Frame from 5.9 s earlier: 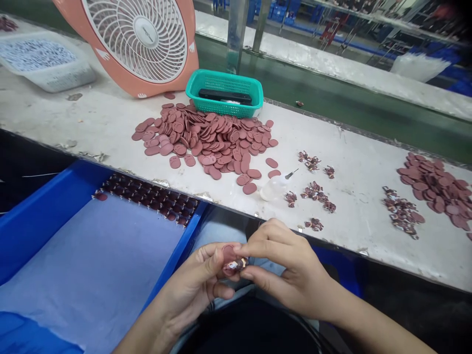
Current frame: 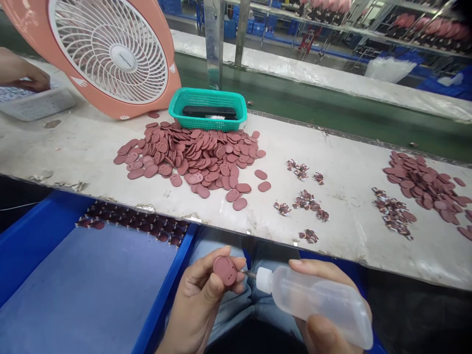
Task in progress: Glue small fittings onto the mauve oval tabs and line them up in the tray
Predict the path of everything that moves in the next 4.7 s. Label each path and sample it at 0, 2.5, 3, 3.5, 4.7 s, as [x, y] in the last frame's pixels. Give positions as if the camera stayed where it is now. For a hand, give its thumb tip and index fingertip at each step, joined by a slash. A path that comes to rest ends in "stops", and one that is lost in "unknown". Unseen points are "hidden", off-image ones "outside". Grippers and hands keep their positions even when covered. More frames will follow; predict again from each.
translucent glue bottle: [316, 299] [276, 149] stops
mauve oval tab: [225, 270] hidden [237, 274] [250, 290] [240, 287]
small metal clasp fitting: [308, 236] [307, 232] [305, 239] [260, 282] [245, 293]
right hand: [311, 324]/[295, 267] [317, 228]/[301, 225] [314, 245]/[307, 242] [269, 295]/[263, 286] [255, 300]/[250, 301]

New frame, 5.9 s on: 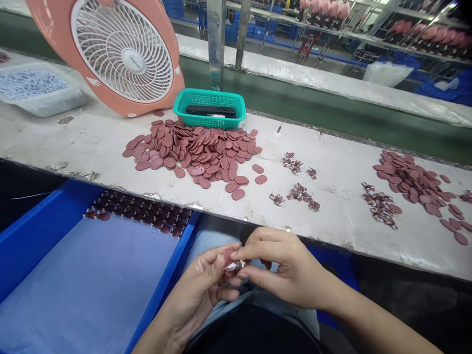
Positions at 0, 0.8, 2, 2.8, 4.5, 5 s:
translucent glue bottle: [271, 147] [271, 147] [272, 150] [237, 231] hidden hidden
mauve oval tab: [231, 260] [174, 229] hidden [114, 216] stops
small metal clasp fitting: [235, 265] [168, 239] hidden hidden hidden hidden
left hand: [232, 255]/[241, 250] [168, 236]/[172, 238] [146, 197]/[138, 182] [217, 264]/[217, 258] [219, 241]/[226, 232] [221, 240]/[226, 233]
right hand: [241, 271]/[228, 262] [181, 254]/[175, 245] [262, 153]/[276, 141] [213, 243]/[220, 227] unknown

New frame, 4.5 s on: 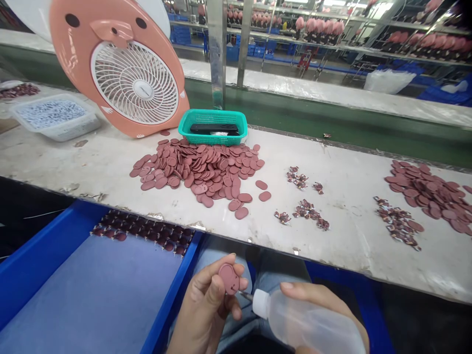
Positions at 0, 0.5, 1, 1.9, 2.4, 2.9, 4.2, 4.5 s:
translucent glue bottle: hidden hidden [308, 323] [329, 270] [282, 158] [281, 163] stops
mauve oval tab: [229, 278] [228, 279] [228, 281] [219, 272] hidden hidden [249, 296] [248, 296]
small metal clasp fitting: [282, 217] [282, 217] [282, 217] [282, 217] [282, 217] [275, 221] [256, 292] [253, 297]
left hand: [222, 274]/[230, 259] [223, 273]/[230, 260] [225, 275]/[230, 262] [216, 265]/[218, 253] unknown

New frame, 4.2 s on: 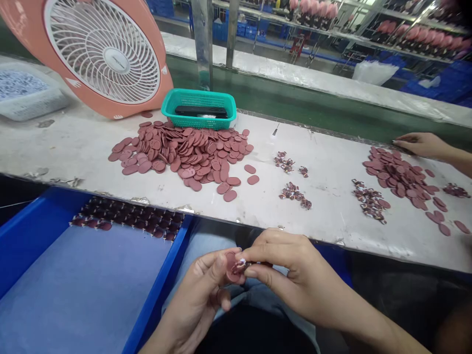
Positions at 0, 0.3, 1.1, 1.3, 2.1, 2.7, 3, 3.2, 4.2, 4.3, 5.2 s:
mauve oval tab: [234, 266] [233, 267] [236, 261] [239, 262] [225, 255] [226, 257] [224, 259] [222, 260] [216, 264] [215, 259] [158, 226]
small metal clasp fitting: [241, 264] [238, 268] [240, 264] [243, 266] [239, 272] [232, 264] [229, 265] [228, 266] [224, 261] [223, 258] [149, 232]
left hand: [231, 252]/[240, 255] [233, 254]/[239, 255] [237, 249]/[240, 253] [239, 250]/[242, 252] [232, 249]/[237, 250] [229, 248]/[232, 246] [227, 248]/[229, 248] [226, 248]/[229, 248] [216, 245]/[227, 256] [212, 240]/[229, 245] [153, 230]/[155, 231]
right hand: [248, 269]/[238, 277] [246, 271]/[233, 274] [251, 263]/[234, 265] [253, 265]/[234, 265] [253, 264]/[228, 258] [242, 259]/[221, 258] [238, 260]/[218, 262] [236, 261]/[217, 263] [229, 268]/[216, 257] [228, 262]/[216, 255] [329, 114]/[308, 104]

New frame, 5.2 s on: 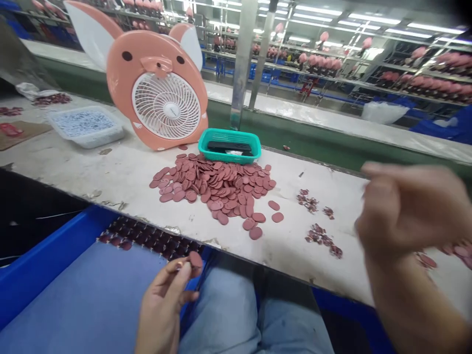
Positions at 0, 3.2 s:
mauve oval tab: [195, 261] [149, 260]
left hand: [189, 263]/[186, 262] [215, 264]/[220, 252]
right hand: [377, 181]/[351, 166] [314, 232]/[305, 219]

